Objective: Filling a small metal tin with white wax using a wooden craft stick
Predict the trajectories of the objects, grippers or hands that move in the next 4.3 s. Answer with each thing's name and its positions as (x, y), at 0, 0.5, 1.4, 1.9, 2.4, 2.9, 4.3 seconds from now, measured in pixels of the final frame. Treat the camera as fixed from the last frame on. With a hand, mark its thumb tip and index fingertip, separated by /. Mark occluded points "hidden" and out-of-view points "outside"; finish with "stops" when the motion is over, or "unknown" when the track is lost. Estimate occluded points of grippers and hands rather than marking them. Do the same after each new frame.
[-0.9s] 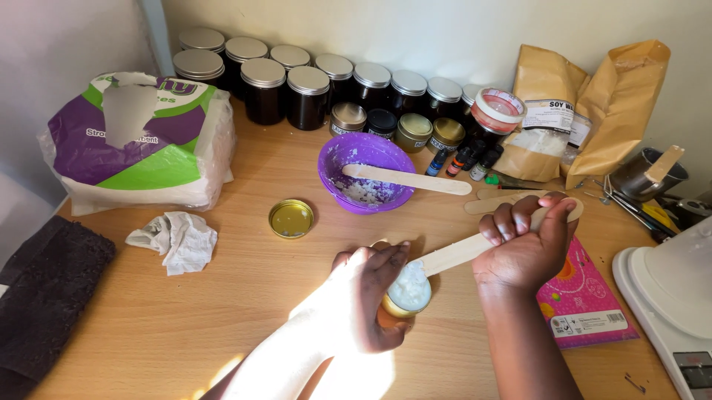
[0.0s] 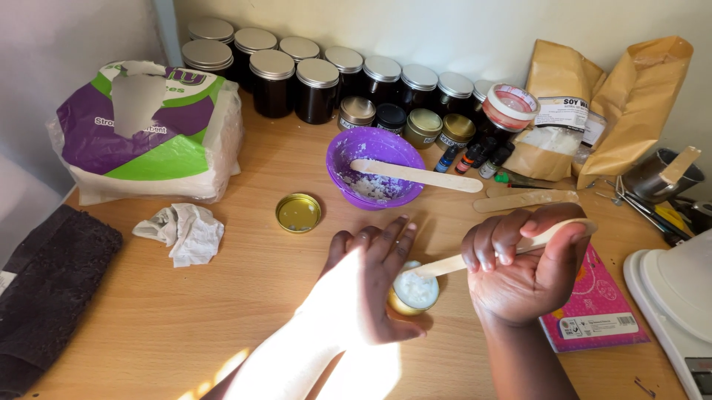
small gold metal tin with white wax: (413, 291) (413, 290) (414, 290) (413, 290) (413, 290) (412, 290) (372, 147)
wooden craft stick: (498, 251) (508, 239) (512, 243) (501, 242) (481, 240) (486, 241) (464, 179)
left hand: (423, 334)/(409, 223) (418, 325)/(410, 240) (412, 327)/(418, 278) (411, 328)/(420, 278) (409, 325)/(422, 276) (405, 322)/(423, 246) (350, 166)/(377, 116)
right hand: (574, 229)/(528, 235) (600, 206)/(563, 214) (587, 210)/(561, 218) (569, 207)/(545, 215) (536, 203)/(524, 212) (556, 200)/(535, 210) (494, 193)/(485, 194)

